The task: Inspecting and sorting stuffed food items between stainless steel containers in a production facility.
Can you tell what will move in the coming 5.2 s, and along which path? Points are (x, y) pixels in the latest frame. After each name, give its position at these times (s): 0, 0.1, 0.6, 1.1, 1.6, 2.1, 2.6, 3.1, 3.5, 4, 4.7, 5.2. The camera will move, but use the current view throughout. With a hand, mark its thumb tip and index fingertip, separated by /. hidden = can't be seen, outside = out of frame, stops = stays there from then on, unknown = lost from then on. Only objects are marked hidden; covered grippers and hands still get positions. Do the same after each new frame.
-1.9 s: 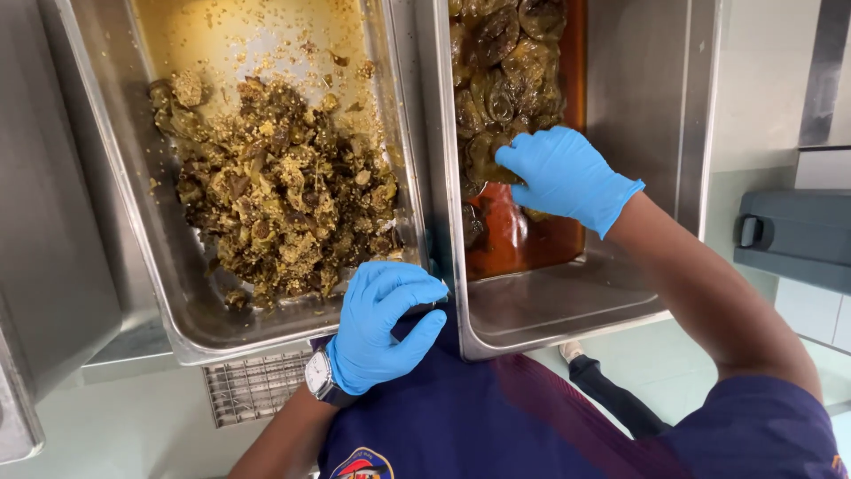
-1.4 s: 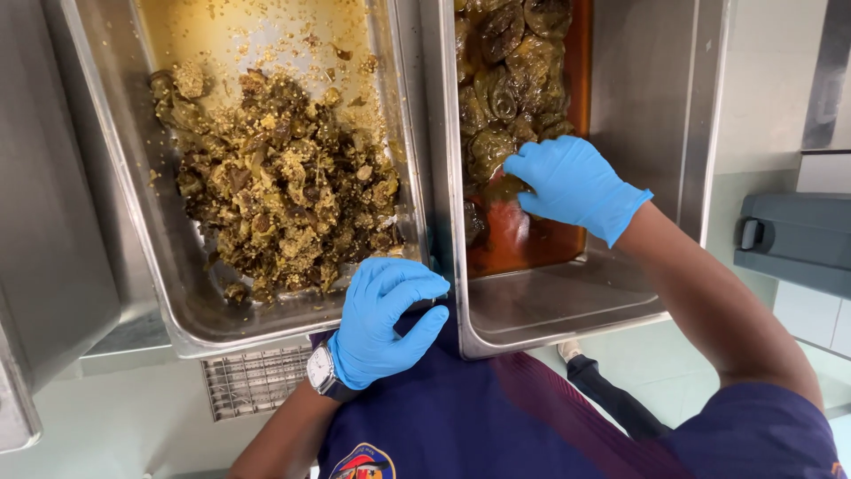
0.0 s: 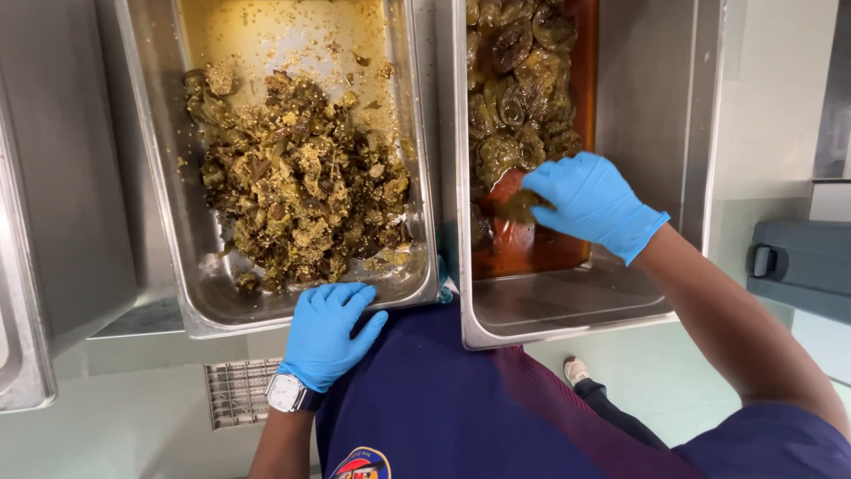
roasted green pepper: (520, 205) (523, 176) (526, 176) (503, 194) (497, 230) (498, 238) (503, 206) (505, 213) (502, 249) (499, 208) (503, 197) (506, 198)
left hand: (383, 317)/(372, 289) (382, 317)/(369, 294) (383, 326)/(365, 307) (393, 322)/(377, 303) (389, 322)/(374, 299) (379, 310)/(369, 289) (375, 297)/(358, 274) (380, 291)/(358, 266) (378, 290)/(356, 269) (377, 285)/(353, 263) stops
right hand: (536, 209)/(534, 189) (537, 198)/(535, 172) (540, 198)/(539, 173) (519, 213)/(523, 195) (509, 259)/(510, 242) (512, 234)/(498, 213) (524, 203)/(514, 184) (519, 242)/(513, 226) (517, 271)/(508, 246) (510, 207)/(510, 186) (509, 224)/(509, 205) (513, 227)/(509, 217)

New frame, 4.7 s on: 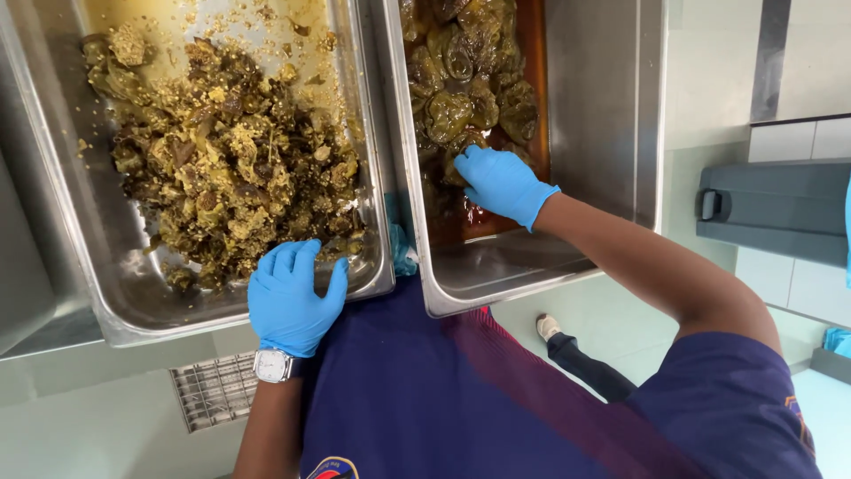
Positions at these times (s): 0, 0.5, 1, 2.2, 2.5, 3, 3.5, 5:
roasted green pepper: (461, 162) (464, 163) (474, 202) (466, 167) (467, 202) (471, 171) (472, 157) (571, 103)
left hand: (342, 262)/(315, 243) (343, 262)/(316, 243) (346, 267)/(318, 245) (343, 260)/(318, 245) (341, 260)/(316, 244) (341, 260)/(318, 245) (341, 257)/(319, 245) (377, 304)/(339, 298)
right hand: (470, 189)/(468, 170) (474, 192)/(469, 183) (488, 200)/(475, 181) (477, 200)/(474, 185) (480, 225)/(471, 199) (480, 169)/(473, 145) (490, 186)/(487, 171) (603, 114)/(601, 76)

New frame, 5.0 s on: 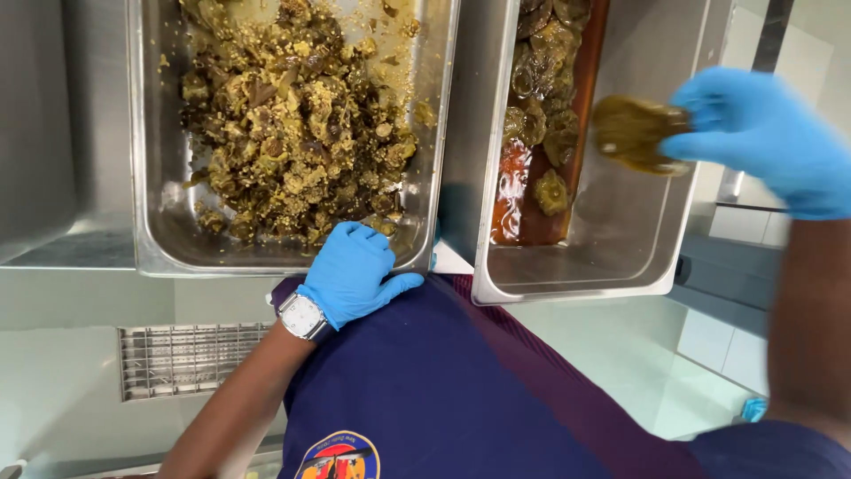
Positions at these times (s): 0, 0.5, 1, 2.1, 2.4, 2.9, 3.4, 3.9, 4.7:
roasted green pepper: (641, 134) (612, 163) (617, 44) (350, 162) (356, 159) (340, 163) (336, 174) stops
left hand: (420, 283)/(378, 271) (399, 284)/(390, 236) (304, 261)/(242, 189) (364, 195)/(349, 129) (363, 188)/(360, 151) (351, 182)/(342, 163) (348, 194)/(334, 175) (348, 191)/(338, 173) (347, 197)/(328, 178)
right hand: (670, 150)/(673, 116) (633, 175)/(631, 156) (559, 78)/(551, 39) (365, 188)/(340, 148) (352, 176)/(340, 137) (365, 157)/(337, 131) (362, 179)/(336, 143) (364, 176)/(338, 151) (360, 181)/(348, 160)

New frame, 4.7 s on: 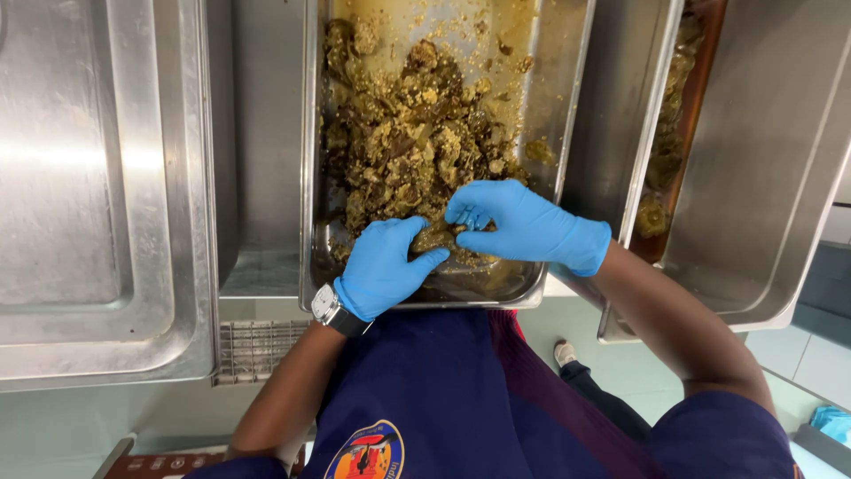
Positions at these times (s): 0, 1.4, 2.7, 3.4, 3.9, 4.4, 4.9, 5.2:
left hand: (447, 254)/(428, 232) (442, 245)/(422, 225) (448, 253)/(428, 229) (450, 252)/(427, 244) (451, 248)/(425, 250) (447, 254)/(434, 243) (455, 270)/(439, 218) (451, 265)/(434, 222)

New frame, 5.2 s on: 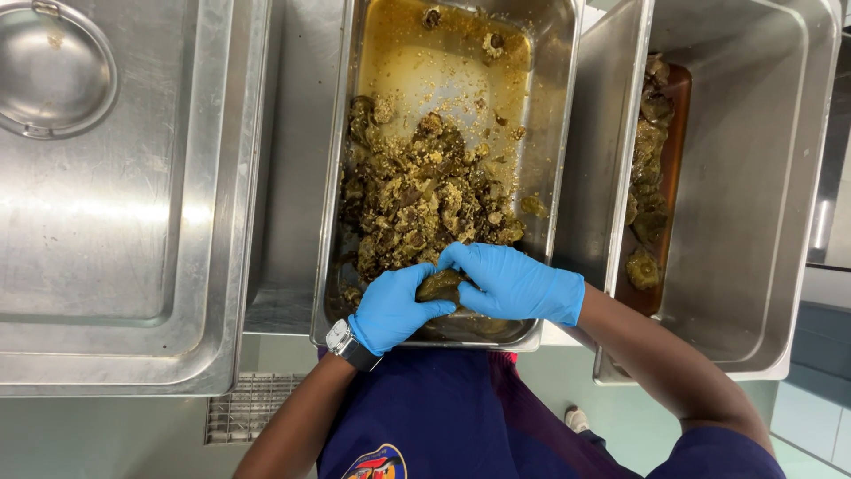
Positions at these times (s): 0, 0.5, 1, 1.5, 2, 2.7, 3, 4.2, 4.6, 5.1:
left hand: (453, 309)/(438, 270) (451, 314)/(438, 281) (450, 313)/(440, 288) (449, 316)/(440, 288) (448, 313)/(439, 283) (451, 315)/(442, 281) (449, 315)/(441, 283) (449, 315)/(442, 283) (451, 314)/(438, 274) (449, 318)/(438, 282)

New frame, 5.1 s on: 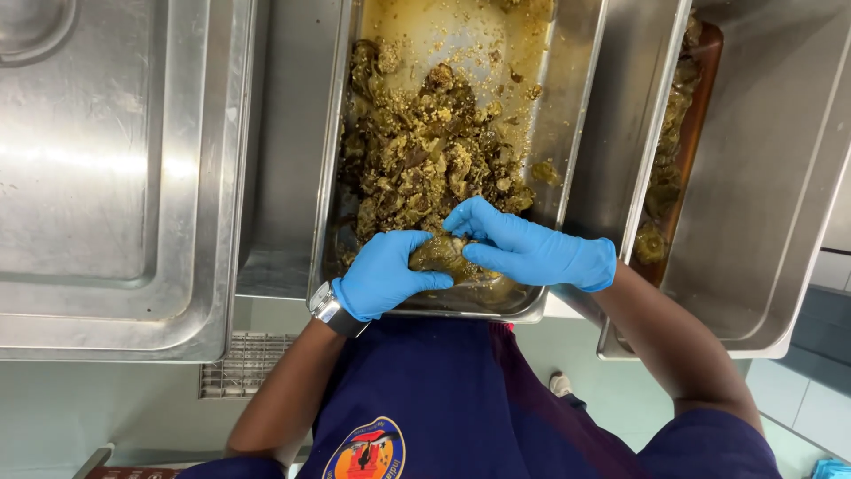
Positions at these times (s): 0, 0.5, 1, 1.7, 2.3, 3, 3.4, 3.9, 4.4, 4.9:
roasted green pepper: (441, 257) (443, 263) (443, 271) (440, 266) (436, 265) (433, 268) (426, 269) (427, 272) (425, 271) (423, 264)
pepper seed core: hidden hidden hidden (462, 255) (465, 251) (467, 255) (460, 264) (462, 259) (465, 252) (475, 222)
left hand: (452, 286)/(441, 248) (452, 293)/(453, 260) (449, 301)/(450, 270) (448, 299)/(452, 267) (450, 295)/(455, 263) (450, 300)/(453, 265) (452, 290)/(445, 268) (450, 287)/(440, 268) (448, 287)/(438, 268) (445, 278)/(436, 255)
right hand: (465, 253)/(448, 231) (472, 260)/(450, 240) (479, 266)/(454, 250) (483, 255)/(458, 239) (485, 241)/(467, 226) (482, 241)/(461, 224) (472, 248)/(450, 235) (473, 246)/(451, 229) (472, 234)/(450, 226) (487, 203)/(467, 195)

